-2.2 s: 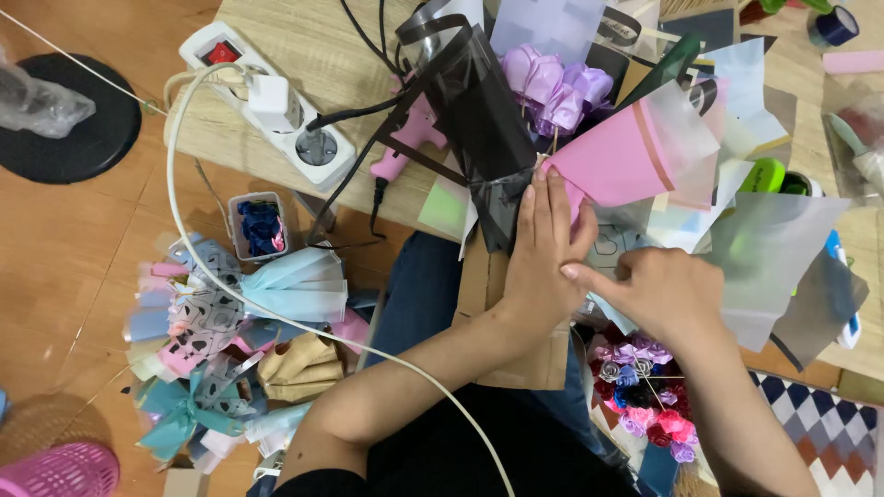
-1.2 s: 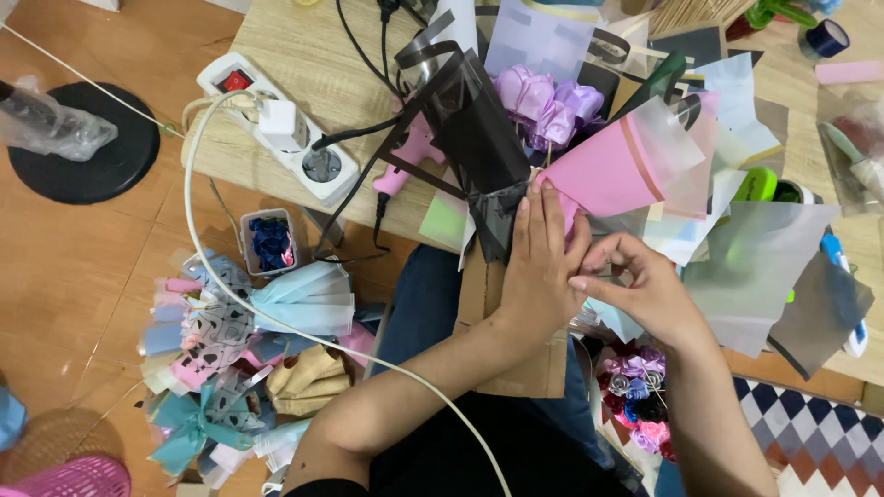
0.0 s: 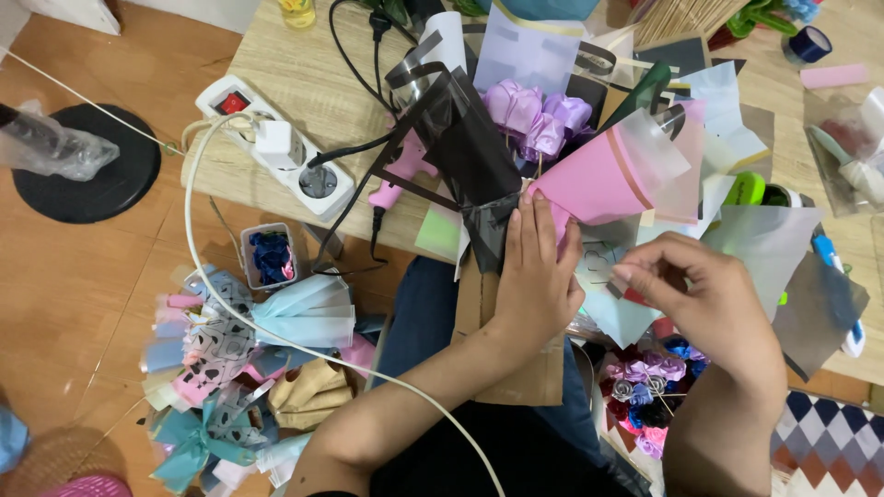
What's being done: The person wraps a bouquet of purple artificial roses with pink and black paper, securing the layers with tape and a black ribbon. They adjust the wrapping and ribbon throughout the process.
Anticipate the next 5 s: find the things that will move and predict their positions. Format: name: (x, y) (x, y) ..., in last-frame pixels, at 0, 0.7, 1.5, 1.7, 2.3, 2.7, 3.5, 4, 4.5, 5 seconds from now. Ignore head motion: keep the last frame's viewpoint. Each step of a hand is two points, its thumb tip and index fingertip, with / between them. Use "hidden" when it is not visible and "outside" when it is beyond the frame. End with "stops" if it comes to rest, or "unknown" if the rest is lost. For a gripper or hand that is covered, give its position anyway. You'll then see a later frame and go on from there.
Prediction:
strip of clear tape: (602, 271) (537, 189) (528, 187) (532, 184) (527, 180) (526, 184) (532, 197) (528, 176) stops
left hand: (569, 283)/(571, 225) (574, 272)/(559, 207) (572, 278)/(571, 215) (571, 274)/(569, 216) (572, 274)/(558, 214) (574, 275)/(554, 211) (565, 276)/(560, 219) (568, 278)/(570, 220) stops
right hand: (621, 271)/(619, 278) (543, 189)/(544, 193) (528, 196)/(548, 203) (538, 184)/(548, 194) (526, 181)/(539, 192) (528, 187)/(556, 166) (546, 219)/(560, 205) (532, 165)/(534, 161) (532, 174)/(525, 171) (525, 185)/(519, 178)

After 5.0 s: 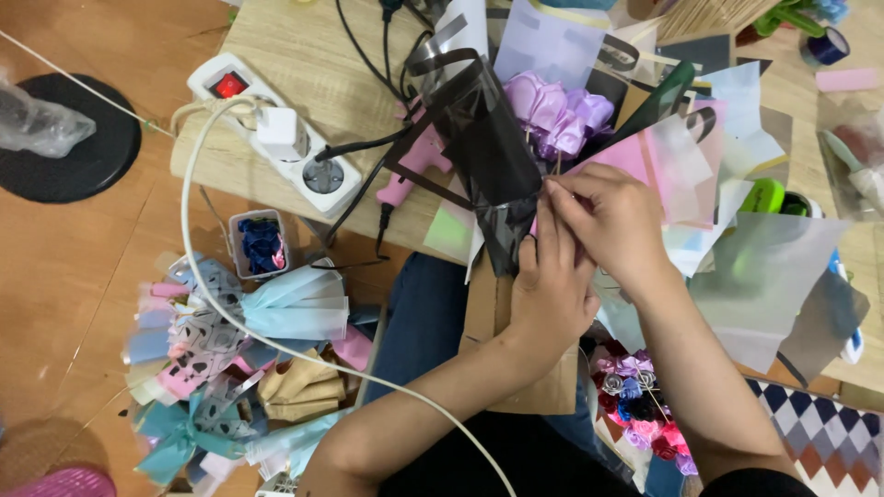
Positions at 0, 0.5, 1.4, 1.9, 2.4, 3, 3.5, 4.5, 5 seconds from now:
right hand: (548, 188)/(541, 180) (543, 195)/(538, 191) (538, 214)/(544, 189) (567, 211)/(558, 192) (597, 178)/(589, 163) (545, 207)/(542, 201) (554, 211)/(559, 209) (563, 225)/(572, 207) (580, 198)/(575, 188)

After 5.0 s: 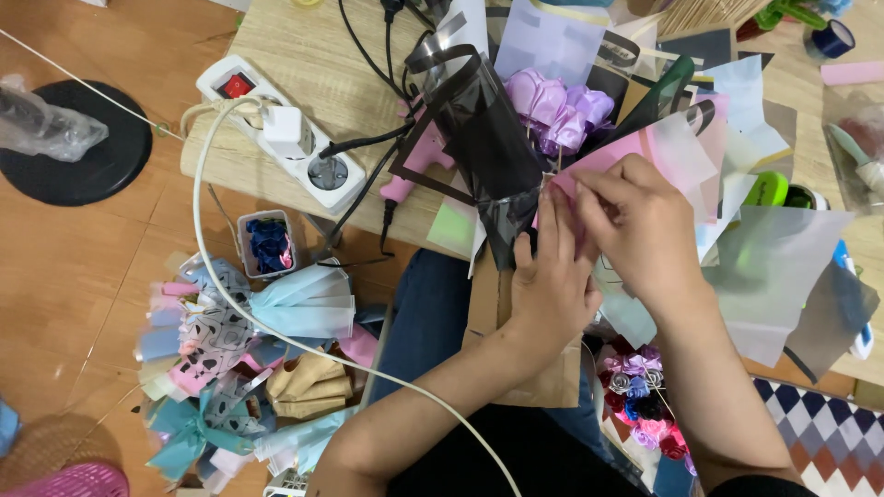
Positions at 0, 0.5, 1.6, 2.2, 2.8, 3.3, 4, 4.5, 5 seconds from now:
left hand: (585, 277)/(592, 212) (582, 278)/(584, 227) (586, 276)/(584, 210) (582, 279)/(586, 227) (581, 277)/(585, 229) (585, 284)/(587, 230) (588, 285)/(583, 229) (594, 284)/(577, 234) (586, 281)/(581, 224)
right hand: (580, 190)/(576, 181) (549, 201)/(542, 193) (567, 188)/(563, 175) (549, 207)/(554, 206) (556, 208)/(553, 205) (559, 209)/(545, 180) (569, 211)/(548, 196) (584, 217)/(553, 191) (588, 208)/(559, 194)

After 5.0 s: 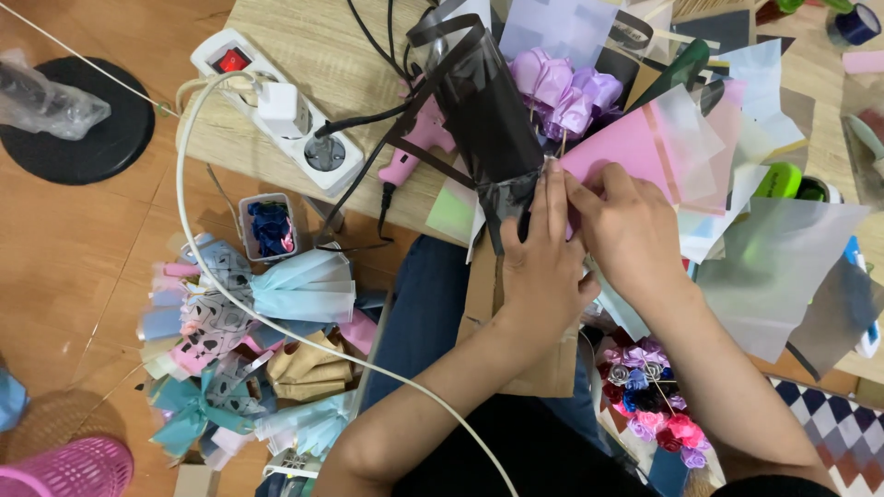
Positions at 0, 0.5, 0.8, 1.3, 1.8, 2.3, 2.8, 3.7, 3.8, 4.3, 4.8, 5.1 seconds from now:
right hand: (591, 195)/(562, 180) (600, 205)/(614, 197) (601, 221)/(606, 219) (606, 195)/(614, 189) (602, 202)/(609, 203) (600, 204)/(604, 212) (594, 203)/(597, 205) (591, 206)/(594, 208) (589, 205)/(593, 205) (583, 210)/(585, 207) (586, 208)/(583, 207) (578, 237)/(571, 211)

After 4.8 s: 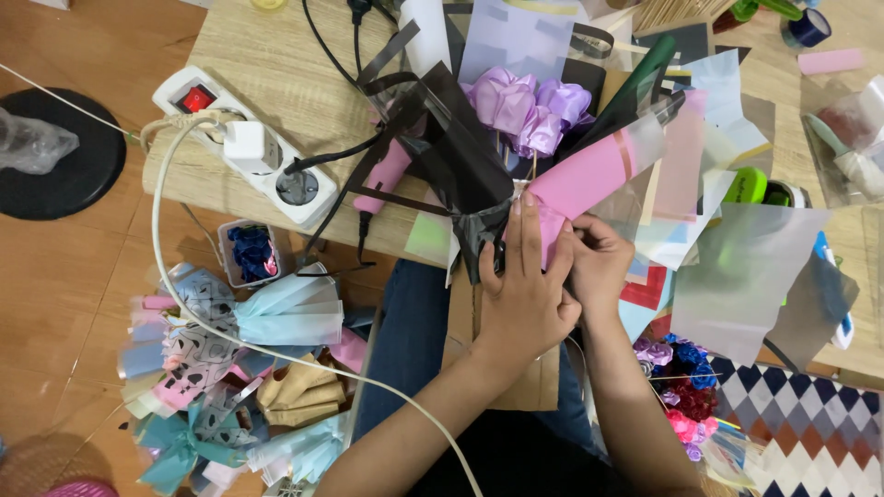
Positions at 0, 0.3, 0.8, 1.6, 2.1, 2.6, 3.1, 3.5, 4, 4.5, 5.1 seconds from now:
right hand: (564, 223)/(560, 223) (557, 255)/(548, 229) (585, 203)/(580, 183) (522, 192)/(534, 182) (527, 185)/(528, 179) (523, 176)/(519, 172) (518, 180)/(519, 174) (525, 185)/(519, 174) (526, 185)/(518, 183) (540, 219)/(546, 190) (539, 202)/(534, 196)

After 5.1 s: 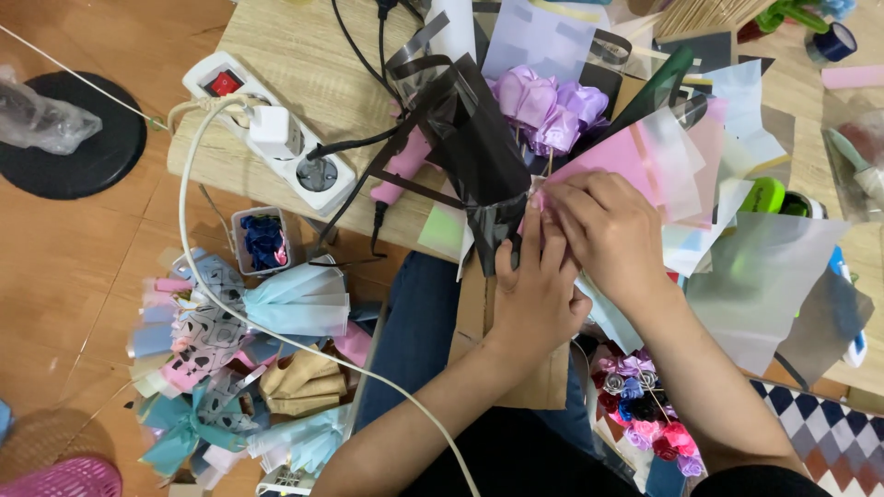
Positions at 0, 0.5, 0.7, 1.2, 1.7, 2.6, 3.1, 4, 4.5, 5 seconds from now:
left hand: (568, 286)/(569, 235) (570, 289)/(574, 228) (572, 287)/(571, 233) (574, 286)/(576, 231) (567, 288)/(577, 230) (569, 286)/(571, 224) (569, 287)/(572, 224) (575, 289)/(576, 224) (573, 292)/(579, 225) (576, 290)/(572, 216)
right hand: (556, 198)/(551, 192) (558, 211)/(553, 205) (568, 217)/(558, 206) (588, 232)/(558, 206) (584, 240)/(583, 226) (597, 235)/(602, 227) (591, 226)/(590, 226) (581, 223)/(576, 229) (575, 222)/(569, 225) (568, 222)/(576, 224)

